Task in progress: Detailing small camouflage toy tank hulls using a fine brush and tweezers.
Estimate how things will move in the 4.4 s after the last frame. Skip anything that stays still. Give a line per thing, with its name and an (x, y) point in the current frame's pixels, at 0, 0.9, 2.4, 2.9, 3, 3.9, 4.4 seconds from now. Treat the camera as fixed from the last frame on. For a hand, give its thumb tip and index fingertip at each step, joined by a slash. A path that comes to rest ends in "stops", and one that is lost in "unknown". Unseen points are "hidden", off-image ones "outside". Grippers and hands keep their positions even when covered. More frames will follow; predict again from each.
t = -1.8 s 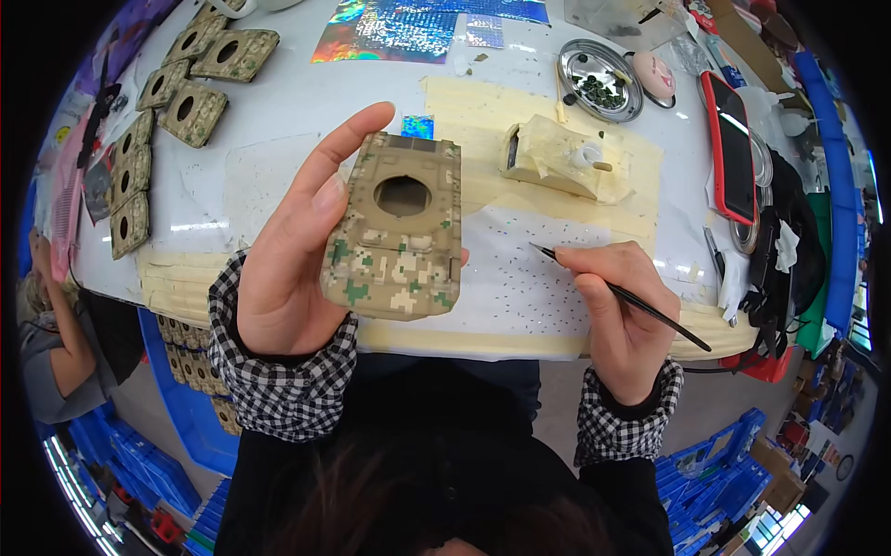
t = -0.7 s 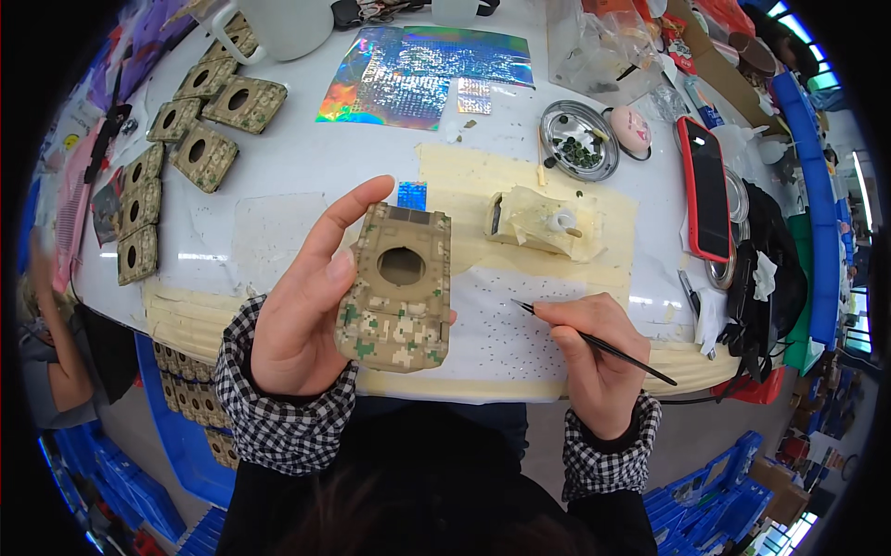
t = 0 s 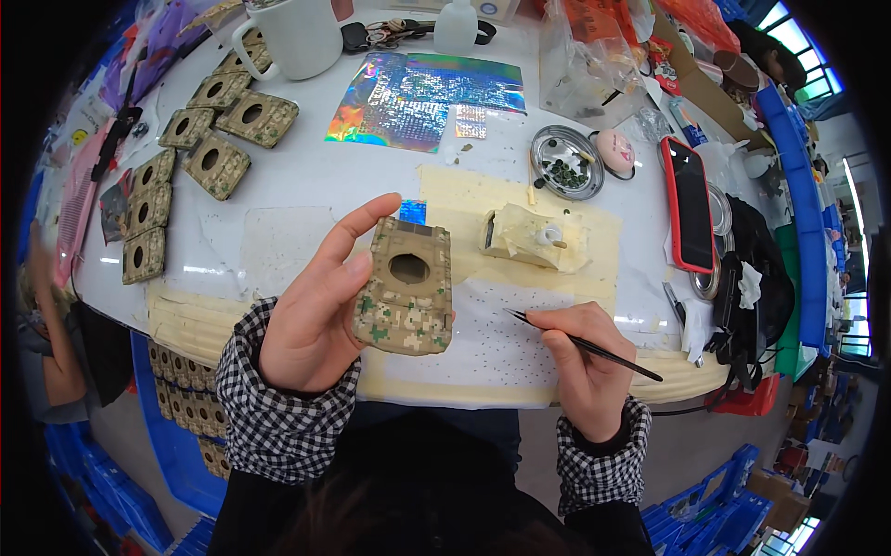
black tweezers: (583, 345) (581, 345) (555, 400) (568, 438) (587, 434) (579, 332) (574, 330)
right hand: (540, 332)/(540, 319) (535, 332)/(537, 319) (518, 366)/(522, 345) (509, 432)/(512, 397) (507, 439)/(506, 393) (475, 339)/(469, 320) (468, 333)/(467, 311)

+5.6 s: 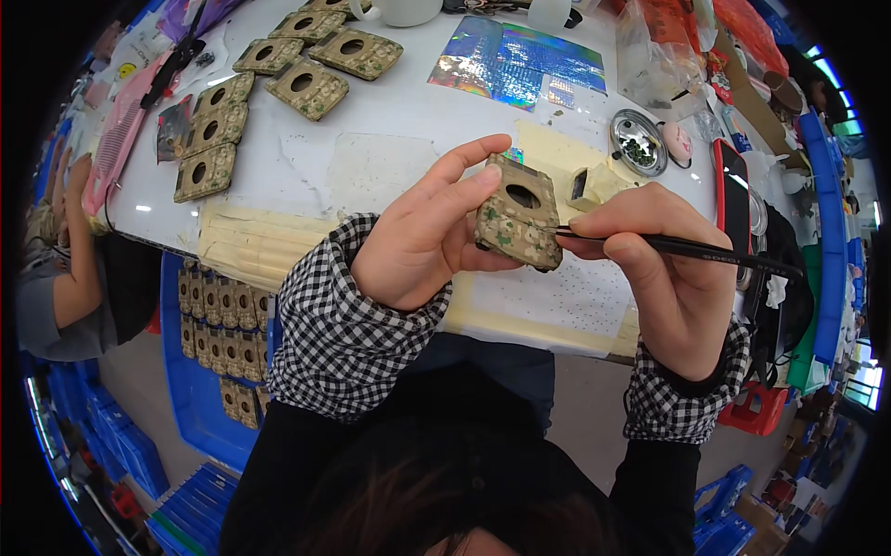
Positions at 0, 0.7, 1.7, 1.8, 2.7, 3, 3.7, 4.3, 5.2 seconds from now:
black tweezers: hidden hidden (729, 249) (725, 258) (680, 253) (691, 255) (653, 244) (655, 243) (688, 241)
small wooden applicator stick: (642, 203) (642, 203) (642, 203) (642, 203) (644, 197) (638, 215) (591, 211) (595, 209) (651, 194)
left hand: (482, 162)/(512, 151) (482, 163)/(513, 148) (468, 155)/(504, 149) (467, 156)/(503, 149) stops

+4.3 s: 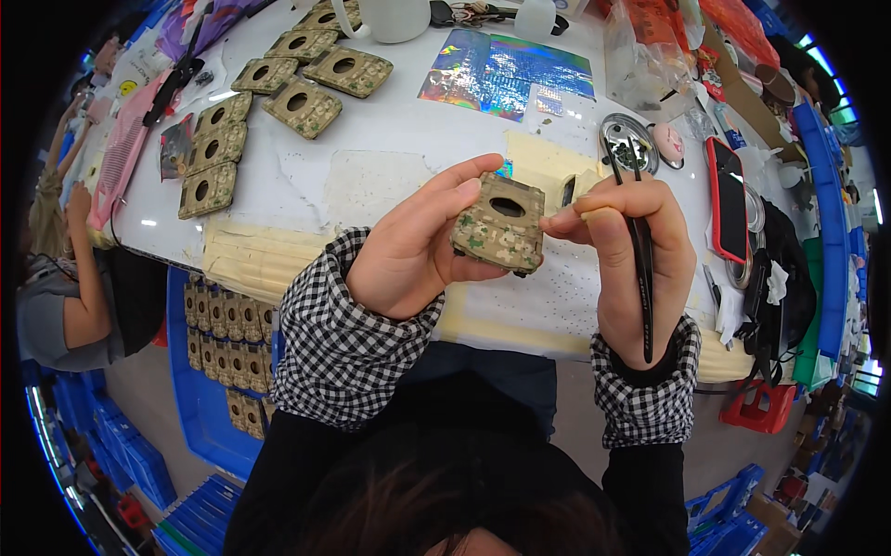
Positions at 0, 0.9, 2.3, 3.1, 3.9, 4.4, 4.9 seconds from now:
camouflage toy tank hull: (500, 222) (496, 218) (474, 190) (475, 191) (474, 190) (470, 189) (481, 207)
black tweezers: (640, 246) (680, 242) (592, 267) (588, 267) (612, 260) (626, 255) (648, 221)
small wooden applicator stick: (581, 215) (640, 197) (623, 197) (623, 197) (623, 197) (623, 197) hidden
left hand: (460, 176)/(499, 166) (457, 175)/(496, 162) (416, 161)/(459, 142) (418, 162)/(460, 141) (415, 160)/(458, 141) (418, 160)/(464, 141) (434, 164)/(497, 159)
right hand: (591, 213)/(585, 203) (653, 196)/(664, 188) (542, 267)/(542, 257) (539, 268)/(537, 256) unknown

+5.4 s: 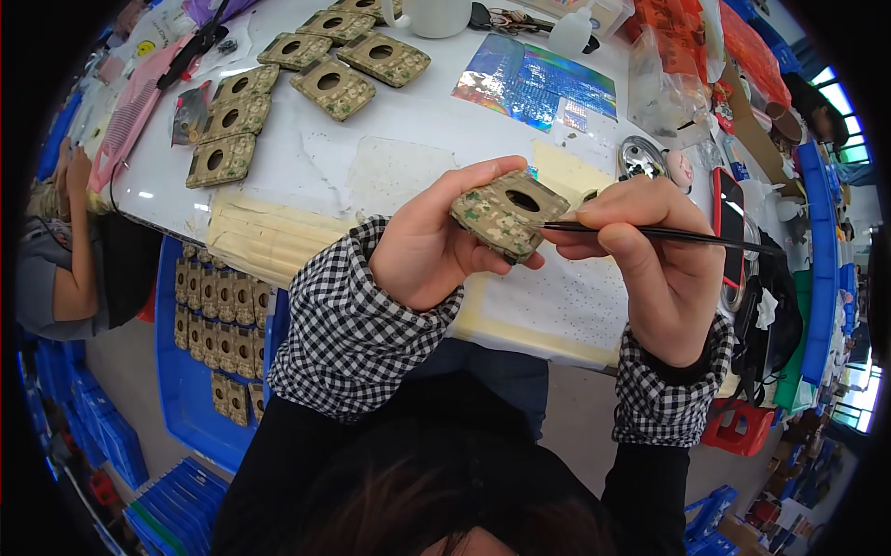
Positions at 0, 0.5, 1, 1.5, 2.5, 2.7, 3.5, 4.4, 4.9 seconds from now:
camouflage toy tank hull: (510, 214) (510, 215) (509, 214) (509, 213) (509, 213) (509, 213) (511, 211) (479, 194) (425, 143)
black tweezers: (660, 234) (659, 238) (658, 235) (658, 236) (659, 236) (659, 236) (716, 279) (726, 295) (721, 298)
left hand: (471, 163)/(528, 168) (473, 162)/(528, 168) (472, 162)/(527, 167) (474, 161)/(526, 168) (473, 161)/(527, 168) (473, 162)/(528, 168) (479, 167)/(506, 152) (442, 164)/(456, 134) (414, 125)/(402, 95)

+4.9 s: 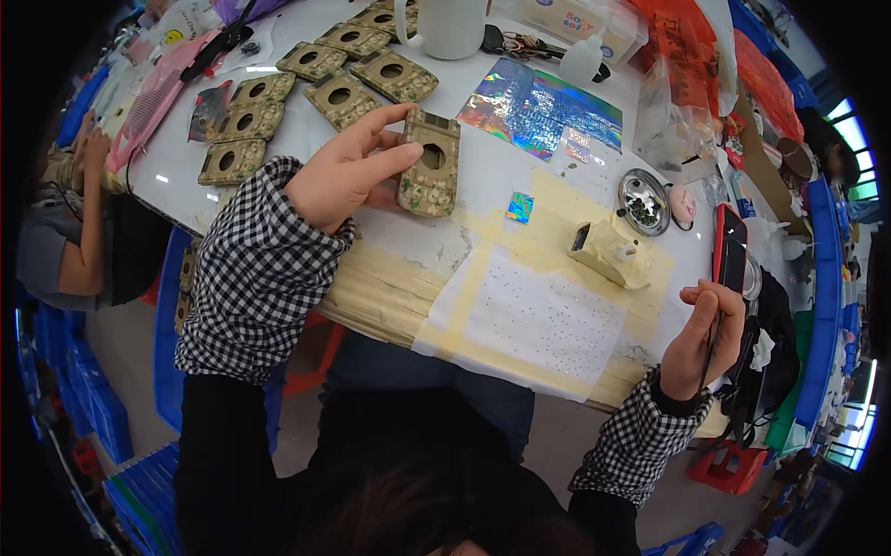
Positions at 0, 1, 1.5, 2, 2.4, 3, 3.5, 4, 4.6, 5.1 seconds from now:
black tweezers: (711, 339) (711, 337) (711, 324) (709, 324) (674, 375) (586, 403) (705, 367) (661, 294) (666, 298) (659, 307)
camouflage toy tank hull: (394, 76) (394, 76) (398, 81) (363, 104) (401, 175) (500, 417) (475, 304) (494, 213) (505, 231) (515, 244)
camouflage toy tank hull: (343, 101) (351, 112) (339, 114) (326, 115) (316, 117) stops
small wooden applicator stick: (629, 252) (629, 252) (629, 252) (629, 252) (629, 252) (629, 252) (629, 252) (629, 248) (637, 247) (603, 279)
left hand: (416, 147)/(410, 115) (381, 114)/(373, 87) (400, 103)/(385, 70) (361, 143)/(357, 97) (384, 245)/(392, 186) (430, 444)/(490, 358) (420, 303)/(505, 219) (467, 189)/(494, 155) (487, 214)/(497, 168) (497, 227)/(507, 181)
right hand: (709, 291)/(702, 288) (707, 288)/(701, 282) (705, 288)/(699, 282) (703, 287)/(697, 282) (659, 386)/(644, 355) (501, 448)/(564, 419) (693, 309)/(688, 303) (638, 258)/(653, 243) (644, 260)/(660, 250) (606, 283)/(621, 267)

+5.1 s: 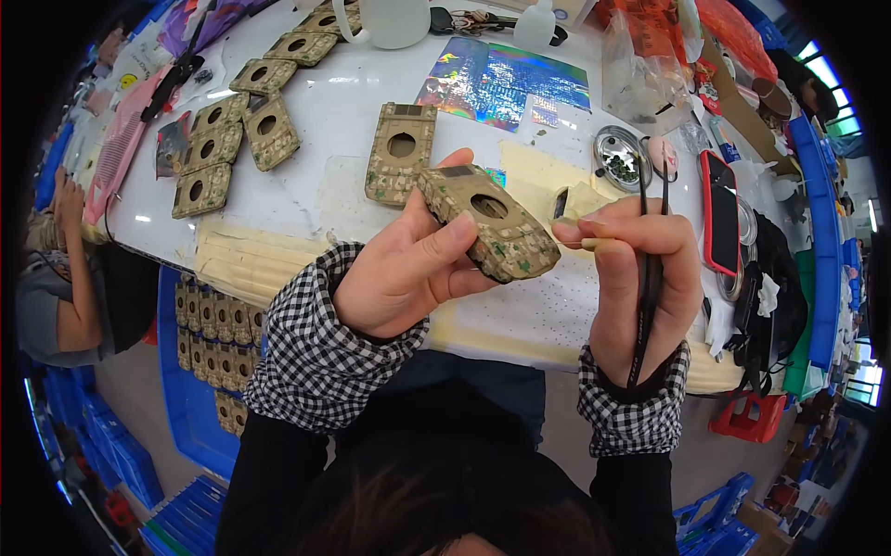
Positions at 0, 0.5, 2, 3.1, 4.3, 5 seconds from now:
black tweezers: (649, 264) (633, 261) (690, 287) (688, 273) (584, 262) (573, 258)
camouflage toy tank hull: (487, 221) (488, 222) (483, 222) (486, 221) (449, 188) (448, 191)
small wooden applicator stick: (585, 243) (568, 237) (642, 235) (645, 221) (621, 219) (621, 219)
left hand: (463, 208)/(470, 159) (464, 212)/(473, 162) (460, 212)/(466, 163) (459, 209)/(466, 161) (400, 172)/(452, 149) (400, 174)/(448, 150)
right hand: (587, 246)/(600, 227) (570, 239)/(581, 225) (647, 239)/(657, 226) (653, 220)/(656, 215) (543, 257)/(525, 252) (538, 252)/(520, 248)

